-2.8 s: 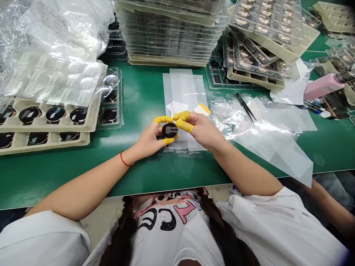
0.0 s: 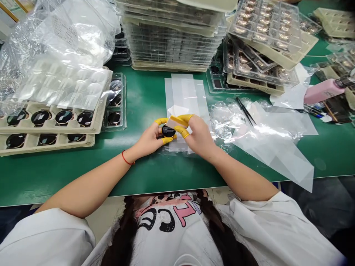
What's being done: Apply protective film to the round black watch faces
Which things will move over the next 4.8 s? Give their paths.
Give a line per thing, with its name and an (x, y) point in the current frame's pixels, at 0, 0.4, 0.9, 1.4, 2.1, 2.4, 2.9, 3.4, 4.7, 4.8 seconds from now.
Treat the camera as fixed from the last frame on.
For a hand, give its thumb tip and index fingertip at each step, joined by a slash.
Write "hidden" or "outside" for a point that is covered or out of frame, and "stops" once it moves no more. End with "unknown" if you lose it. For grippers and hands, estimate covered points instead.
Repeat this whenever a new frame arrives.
white and yellow squeegee card: (177, 123) (175, 119) (171, 137) (172, 138) (173, 139) (176, 131) (178, 124) (206, 110) stops
left hand: (174, 140)/(170, 124) (175, 140)/(172, 124) (176, 142)/(173, 126) (175, 142)/(172, 126) (175, 141)/(171, 125) (174, 141)/(173, 126) (175, 143)/(174, 126) (173, 138)/(170, 121) (164, 127)/(165, 117) (164, 127)/(165, 117)
right hand: (179, 126)/(178, 125) (179, 122)/(175, 122) (179, 135)/(171, 138) (181, 137)/(173, 137) (183, 138)/(177, 140) (180, 134)/(179, 134) (180, 127)/(180, 131) (204, 108)/(205, 106) outside outside

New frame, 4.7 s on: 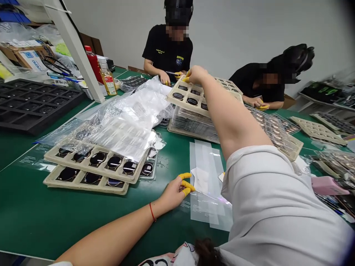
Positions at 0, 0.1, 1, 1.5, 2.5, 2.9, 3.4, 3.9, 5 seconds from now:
round black watch: hidden hidden (204, 184) (197, 205) (193, 202) (195, 198) (194, 197) (198, 197) (200, 201)
small white wiping cloth: (200, 180) (200, 180) (200, 180) (200, 180) (190, 203) (192, 199) (189, 196) (209, 180) (203, 179)
left hand: (191, 189)/(191, 177) (191, 189)/(191, 177) (200, 201)/(194, 177) (204, 219)/(202, 191) (202, 216)/(199, 193) (201, 212)/(198, 189) (201, 212)/(198, 189) (206, 210)/(198, 188) (206, 214)/(202, 192)
right hand: (189, 73)/(193, 80) (186, 74)/(189, 78) (203, 181)/(199, 173) (214, 203)/(207, 196) (197, 208)/(195, 208) (197, 206)/(193, 204) (196, 205)/(191, 204) (213, 184)/(212, 179) (218, 200)/(221, 203)

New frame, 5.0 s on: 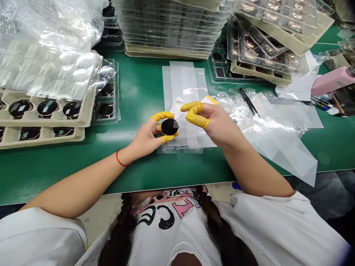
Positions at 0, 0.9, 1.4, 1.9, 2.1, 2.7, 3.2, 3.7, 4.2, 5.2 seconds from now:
round clear printed film: (176, 123) (171, 129) (171, 131) (170, 129) (169, 127) (173, 128) (173, 129) (173, 129) (173, 129) (169, 131)
right hand: (184, 116)/(190, 120) (172, 123)/(176, 126) (172, 123)/(176, 125) (173, 120)/(178, 121) (189, 101)/(188, 105) (192, 101)/(191, 104) (193, 100)/(193, 103) (193, 100)/(194, 104) (191, 103)/(192, 106) (217, 102)/(222, 97)

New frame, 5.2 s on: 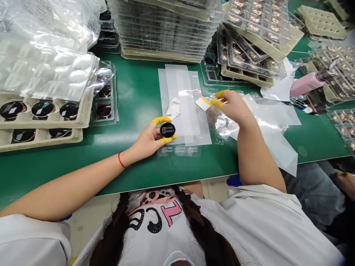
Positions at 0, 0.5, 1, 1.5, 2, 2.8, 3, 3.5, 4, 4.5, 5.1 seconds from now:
round black watch: (168, 130) (167, 131) (167, 131) (167, 131) (167, 129) (169, 130) (168, 131) (168, 131) (171, 135) outside hidden
white and yellow squeegee card: (203, 103) (179, 118) (171, 120) (169, 132) (173, 132) (176, 132) (172, 132) (178, 139) (192, 131) (203, 125) (203, 125)
round clear printed film: (168, 130) (167, 131) (167, 131) (167, 131) (167, 129) (169, 130) (168, 131) (168, 131) (171, 135) outside hidden
left hand: (173, 140)/(168, 123) (174, 140)/(169, 124) (174, 140)/(171, 123) (176, 140)/(171, 123) (175, 139)/(170, 122) (175, 140)/(172, 123) (175, 140)/(172, 123) (175, 141)/(171, 123) (177, 147)/(174, 124) (171, 128)/(165, 112) (167, 125)/(170, 117)
right hand: (210, 103)/(214, 98) (185, 121)/(182, 116) (176, 122)/(173, 122) (178, 130)/(171, 133) (180, 134)/(174, 132) (183, 130)/(175, 131) (183, 129)/(174, 132) (187, 134)/(179, 134) (182, 128)/(179, 120) outside unknown

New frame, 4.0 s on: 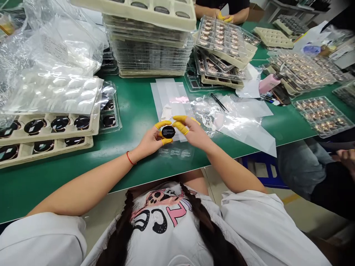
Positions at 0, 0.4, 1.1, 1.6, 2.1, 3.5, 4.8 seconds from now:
round black watch: (168, 132) (186, 5) hidden hidden hidden hidden hidden
white and yellow squeegee card: (185, 129) (193, 123) stops
beige tray of black watches: (136, 7) (136, 7) (136, 7) (136, 7) (136, 7) outside outside
round clear printed film: (168, 132) (186, 5) hidden hidden hidden hidden hidden
left hand: (174, 141)/(169, 124) (167, 127)/(161, 115) (164, 126)/(165, 119) (166, 125)/(165, 119) (165, 126)/(163, 118) (179, 127)/(179, 120) (177, 124)/(176, 120)
right hand: (176, 125)/(173, 120) outside unknown

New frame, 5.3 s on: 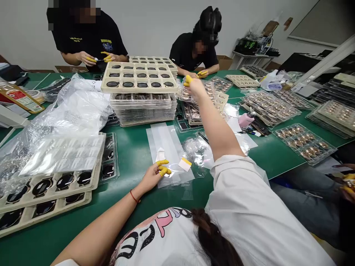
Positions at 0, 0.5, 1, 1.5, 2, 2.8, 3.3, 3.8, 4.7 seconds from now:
beige tray of black watches: (141, 77) (155, 85) (134, 85) (141, 68) (139, 78) (135, 81) (140, 80) stops
right hand: (188, 77)/(186, 81) (180, 89)/(178, 85) (148, 95)/(145, 92) (139, 75)/(132, 68) (134, 85)/(132, 81) (131, 98)/(139, 99) (137, 96)/(141, 97) (139, 102)/(139, 100) unknown

